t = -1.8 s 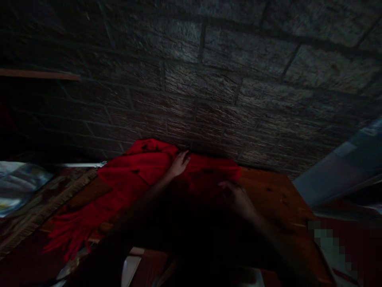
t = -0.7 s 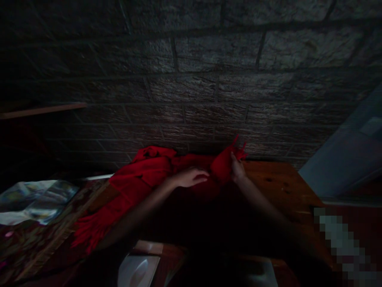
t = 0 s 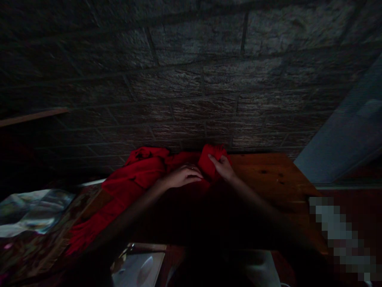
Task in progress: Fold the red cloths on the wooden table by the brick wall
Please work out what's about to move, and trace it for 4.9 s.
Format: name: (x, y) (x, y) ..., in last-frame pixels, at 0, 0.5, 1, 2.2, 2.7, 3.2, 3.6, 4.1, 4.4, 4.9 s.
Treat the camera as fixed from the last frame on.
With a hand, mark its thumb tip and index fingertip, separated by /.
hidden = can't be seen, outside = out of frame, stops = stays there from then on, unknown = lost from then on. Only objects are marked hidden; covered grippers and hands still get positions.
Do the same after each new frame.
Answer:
red fringed cloth: (203, 170) (201, 170) (198, 170) (199, 171) (195, 173) (192, 172) (190, 172) (192, 177) (190, 176) (188, 175)
left hand: (202, 181)/(205, 181) (188, 193)/(192, 191) (191, 192)/(189, 193) (189, 177)/(189, 180) (182, 181)/(186, 181) (192, 184)/(190, 172) (191, 186)/(191, 179) (178, 208)/(179, 180) (182, 210)/(184, 187) (168, 208)/(176, 199)
right hand: (209, 155)/(211, 161) (213, 150)/(213, 152) (211, 153)/(211, 156) (205, 156)/(207, 156) unknown

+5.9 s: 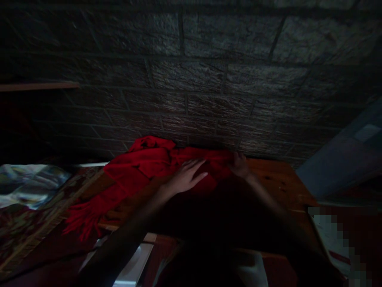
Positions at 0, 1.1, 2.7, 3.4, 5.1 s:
red fringed cloth: (210, 167) (207, 163) (226, 173) (247, 174) (250, 176)
left hand: (205, 175)/(207, 162) (209, 170)/(210, 164) (210, 158)/(208, 154) (229, 157)/(225, 153) (230, 166)/(231, 155)
right hand: (228, 163)/(229, 150) (234, 164)/(231, 160) (250, 158)/(248, 161) (267, 157)/(264, 155) (270, 166)/(262, 155)

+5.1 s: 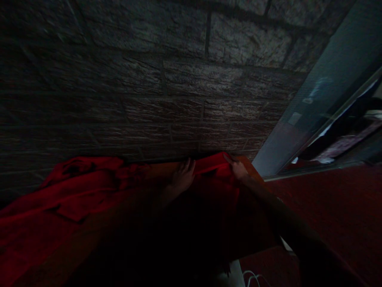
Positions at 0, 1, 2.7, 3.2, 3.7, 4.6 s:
left hand: (194, 175)/(194, 162) (185, 174)/(184, 164) (207, 170)/(210, 158) (208, 174)/(208, 156) (212, 171)/(210, 155) (216, 176)/(212, 180)
right hand: (231, 165)/(224, 156) (236, 161)/(233, 158) (230, 157)/(228, 159) unknown

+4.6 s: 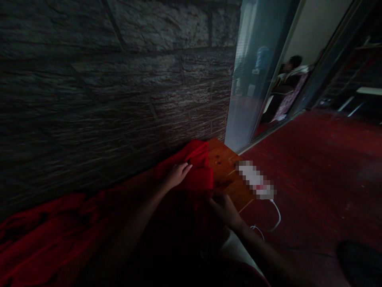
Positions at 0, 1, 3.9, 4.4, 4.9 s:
red fringed cloth: (191, 175) (193, 174) (192, 168) (201, 161) (202, 159)
left hand: (190, 166)/(189, 171) (190, 167)/(189, 172) (175, 158)/(173, 159) (177, 153)/(175, 154) (180, 157)/(174, 152)
right hand: (204, 197)/(205, 204) (202, 164)/(205, 166) (199, 146)/(202, 145) (206, 136)/(208, 137) (209, 136)/(210, 137)

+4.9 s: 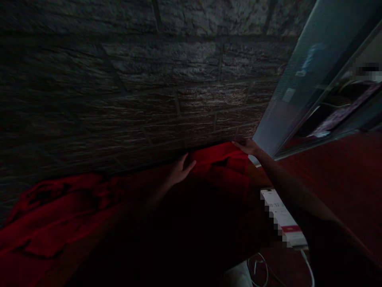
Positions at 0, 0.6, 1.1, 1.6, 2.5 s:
red fringed cloth: (48, 222) (48, 222) (48, 222) outside hidden
left hand: (196, 161)/(190, 153) (192, 164)/(190, 155) (125, 191)/(117, 172) (55, 224)/(59, 203) (71, 212)/(67, 183)
right hand: (232, 143)/(233, 144) (236, 145)/(235, 146) (243, 141)/(244, 136) (134, 200)/(132, 193) (93, 193)/(92, 176)

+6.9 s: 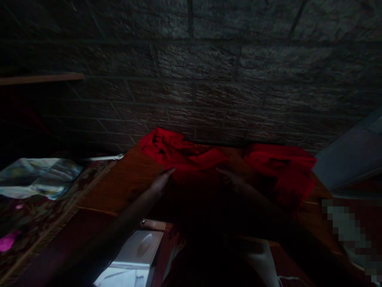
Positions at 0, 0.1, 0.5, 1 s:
red fringed cloth: (194, 175) (196, 175) (195, 155) (185, 162)
left hand: (179, 169)/(178, 167) (179, 168)/(179, 167) (164, 149)/(163, 147) (179, 160)/(177, 160)
right hand: (217, 169)/(221, 174) (216, 168)/(219, 170) (232, 145)/(233, 147) (202, 165)/(202, 163)

